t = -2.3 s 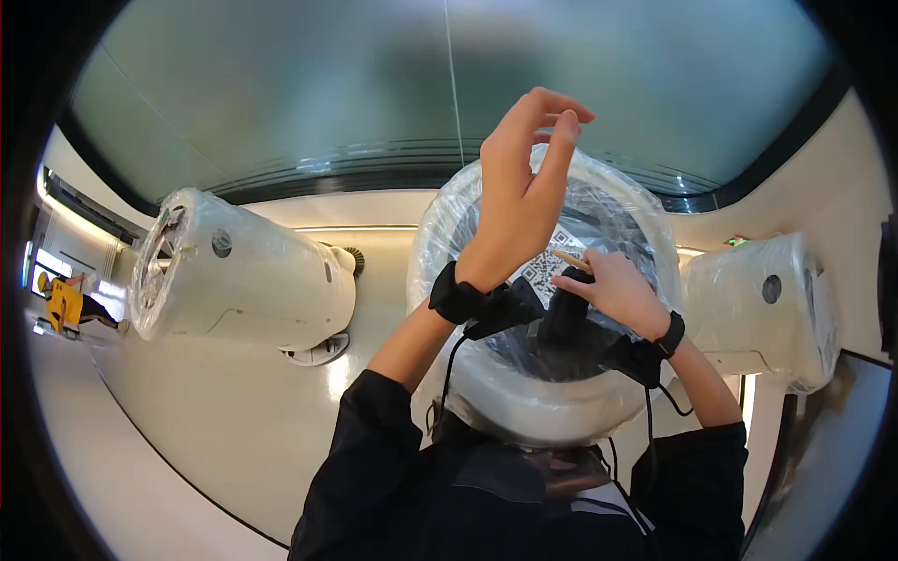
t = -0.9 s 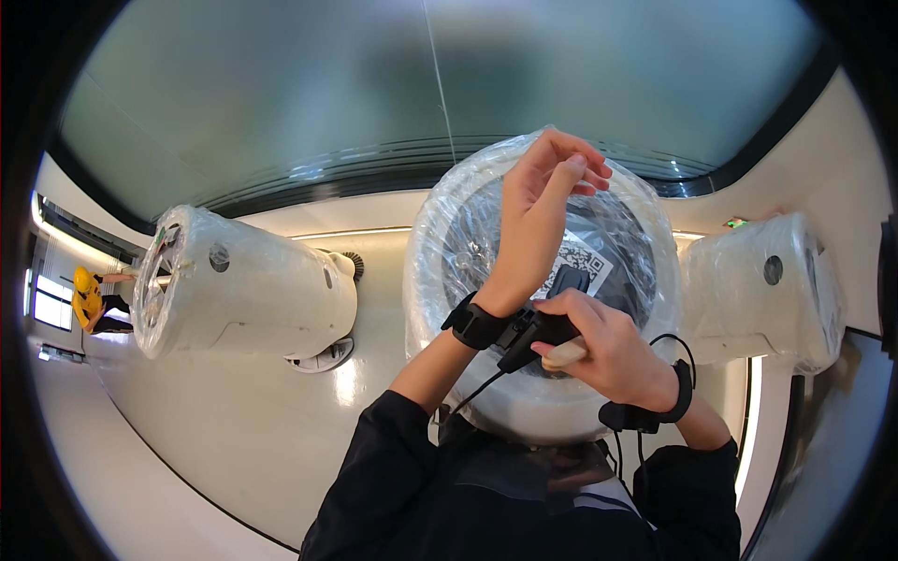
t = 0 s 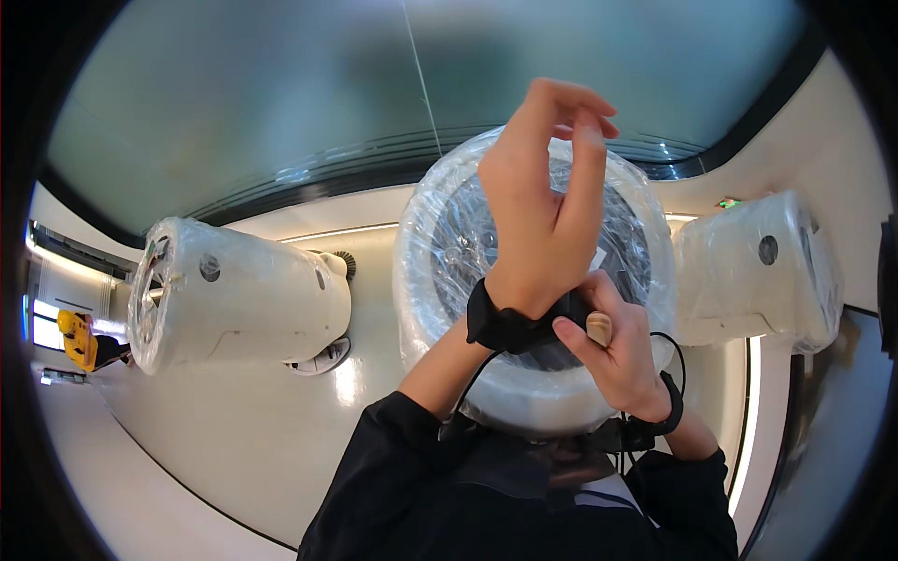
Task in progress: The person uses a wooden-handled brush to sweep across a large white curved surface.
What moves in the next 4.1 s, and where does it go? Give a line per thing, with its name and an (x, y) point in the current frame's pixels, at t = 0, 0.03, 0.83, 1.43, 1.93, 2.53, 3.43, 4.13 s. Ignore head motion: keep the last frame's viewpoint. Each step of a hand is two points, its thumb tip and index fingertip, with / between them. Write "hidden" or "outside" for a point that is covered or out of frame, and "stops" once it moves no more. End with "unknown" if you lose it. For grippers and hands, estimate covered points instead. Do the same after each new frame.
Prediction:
wooden-handled flat brush: (599, 330) (595, 329) (578, 467) (573, 466) (560, 465) (571, 462) (550, 475) (544, 474)
left hand: (584, 114)/(600, 110) (583, 115)/(599, 111) (596, 340)/(605, 337) (600, 344)/(604, 340) (562, 323)/(570, 321) (585, 341)/(589, 339) (585, 355)/(589, 352) (576, 354)/(576, 351)
right hand: (548, 323)/(567, 285) (549, 323)/(567, 284) (551, 489)/(540, 456) (548, 489)/(542, 464) (531, 488)/(536, 459) (536, 491)/(536, 460) (527, 494)/(524, 467) (518, 491)/(524, 459)

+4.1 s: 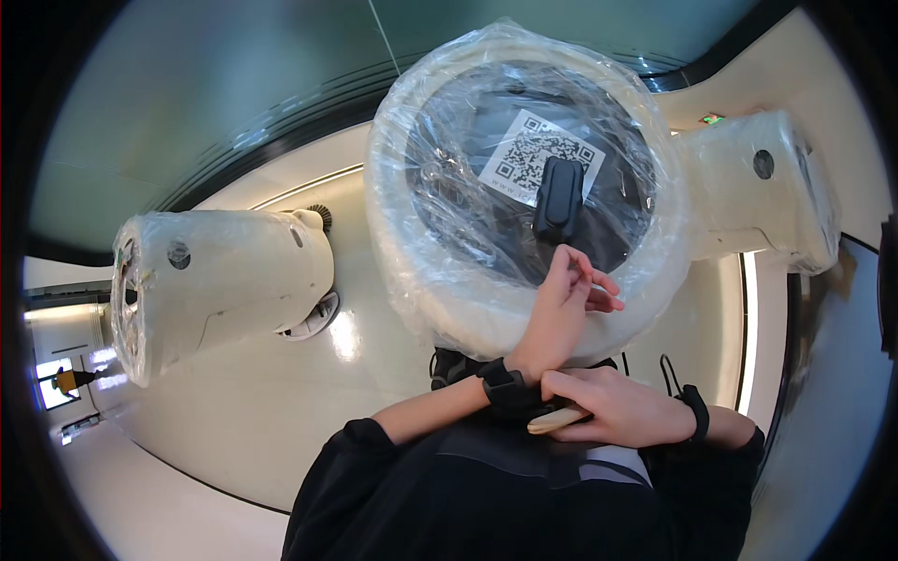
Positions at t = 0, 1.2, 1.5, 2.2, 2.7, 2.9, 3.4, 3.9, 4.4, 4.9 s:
wooden-handled flat brush: (575, 414) (590, 419) (590, 421) (583, 404) (589, 412) (596, 423) (592, 396) (591, 337) (612, 405) (624, 355)
left hand: (590, 272)/(589, 269) (614, 307)/(613, 311) (615, 309)/(614, 313) (604, 303)/(600, 300) (605, 326)/(604, 317) (612, 341)/(613, 330) (582, 264)/(576, 268) (630, 261)/(639, 242) (658, 286)/(665, 258) (609, 131)/(531, 39)
right hand: (549, 437)/(551, 400) (558, 443)/(569, 416) (557, 446)/(569, 416) (544, 421)/(547, 395) (562, 434)/(558, 409) (556, 444)/(567, 415) (551, 407)/(523, 371) (528, 341)/(541, 298) (562, 398)/(586, 354) (574, 351)/(592, 307)

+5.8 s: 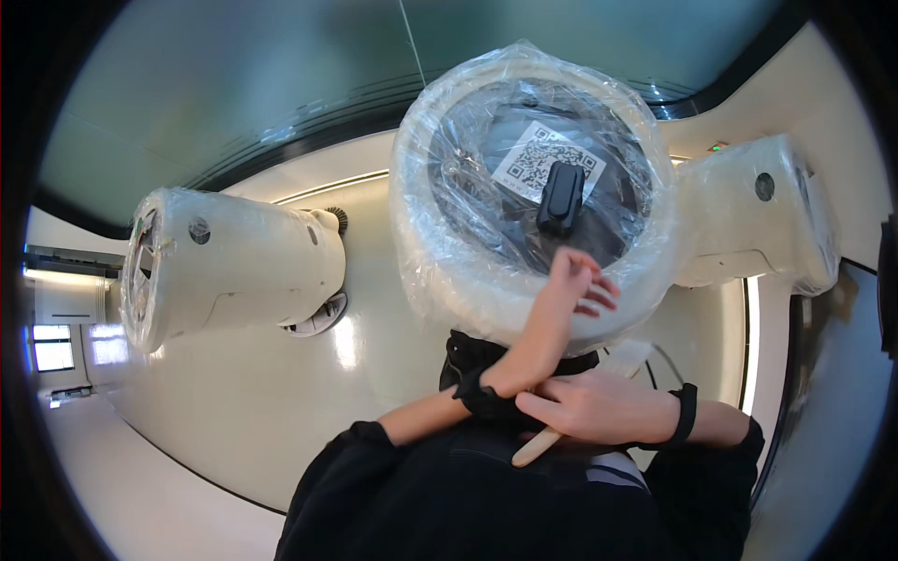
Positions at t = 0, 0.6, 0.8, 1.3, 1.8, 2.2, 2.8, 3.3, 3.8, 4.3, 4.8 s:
wooden-handled flat brush: (578, 412) (578, 432) (622, 407) (568, 409) (572, 409) (557, 386) (579, 391) (585, 390) (640, 264) (694, 143) (547, 304)
left hand: (587, 260)/(600, 268) (608, 310)/(615, 318) (584, 281)/(603, 296) (529, 273)/(551, 273) (547, 299)/(558, 302) (525, 244)/(536, 264) (551, 280)/(561, 317) (562, 291)/(571, 320) (511, 233)/(514, 235) (652, 337)/(675, 273) (581, 391)/(617, 402)
right hand: (538, 424)/(535, 398) (558, 443)/(547, 428) (577, 429)/(583, 407) (540, 429)/(554, 401) (547, 430)/(545, 395) (522, 420)/(516, 381) (538, 425)/(542, 398) (565, 436)/(559, 397) (585, 285)/(592, 250) (643, 77)/(618, 98) (524, 302)/(524, 294)

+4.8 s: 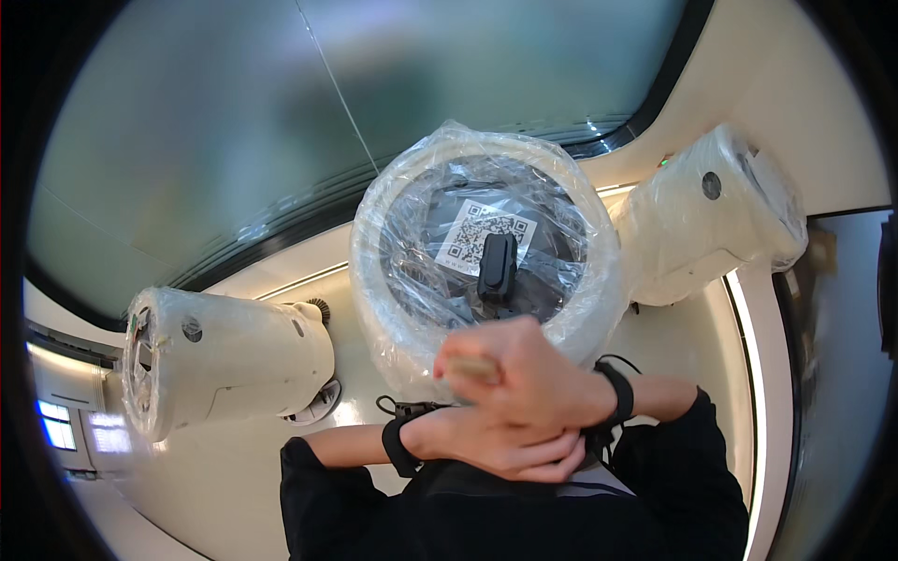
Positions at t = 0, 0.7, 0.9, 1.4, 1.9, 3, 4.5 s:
wooden-handled flat brush: (477, 369) (531, 247) (554, 214) (482, 369) outside hidden hidden
left hand: (540, 434)/(572, 438) (484, 360)/(496, 313) (461, 314)/(472, 271) (325, 394)/(296, 359) outside unknown
right hand: (456, 370)/(457, 363) (507, 249)/(510, 260) (529, 213)/(530, 228) (427, 368)/(429, 376) outside unknown

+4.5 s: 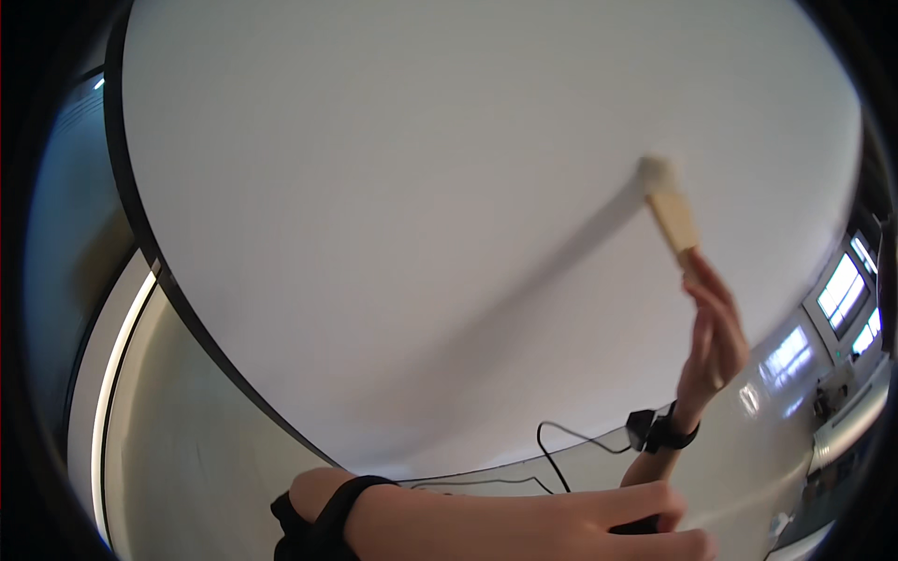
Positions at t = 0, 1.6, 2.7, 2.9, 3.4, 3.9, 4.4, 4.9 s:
wooden-handled flat brush: (685, 250) (642, 136) (647, 228) (650, 220) (709, 183) (712, 173) (708, 179) (674, 222)
left hand: outside (395, 301)/(367, 244) (452, 266)/(452, 261) (490, 261)/(483, 260) (630, 269)/(621, 282) (687, 293)/(721, 313) (675, 260)/(655, 239) (543, 207)/(537, 157)
right hand: (703, 297)/(686, 281) (664, 197)/(649, 176) (684, 267)/(659, 266) (688, 261)/(663, 261) (749, 220)/(722, 219) (744, 205)/(721, 201) (745, 214)/(717, 213) (696, 246)/(684, 241)

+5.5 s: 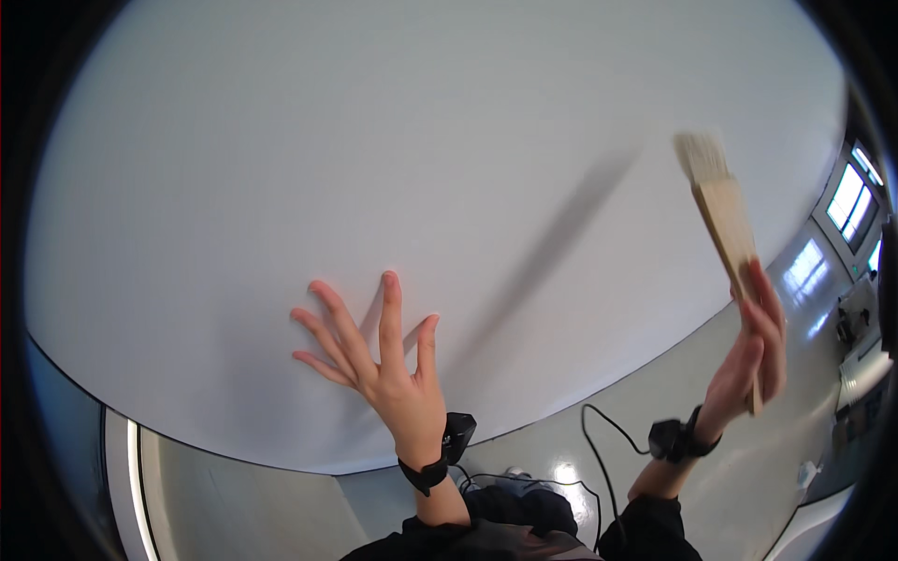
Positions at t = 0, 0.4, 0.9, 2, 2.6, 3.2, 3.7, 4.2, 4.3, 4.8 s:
wooden-handled flat brush: (731, 245) (604, 340) (725, 205) (730, 213) (740, 207) (686, 290) (710, 248) (746, 257) (755, 224) (685, 302)
left hand: (432, 312)/(394, 269) (405, 297)/(365, 255) (528, 280)/(508, 236) (672, 334)/(749, 385) (693, 321)/(796, 385) (544, 289)/(525, 238) (551, 286)/(533, 239) (564, 286)/(542, 239) (563, 286)/(541, 241) (551, 290)/(527, 250)
right hand: (760, 338)/(735, 302) (630, 364)/(617, 356) (741, 253)/(724, 239) (754, 261)/(740, 246) (764, 260)/(747, 246) (709, 304)/(700, 296) (724, 276)/(716, 262) (766, 281)/(750, 269) (771, 262)/(759, 244) (698, 313)/(691, 304)

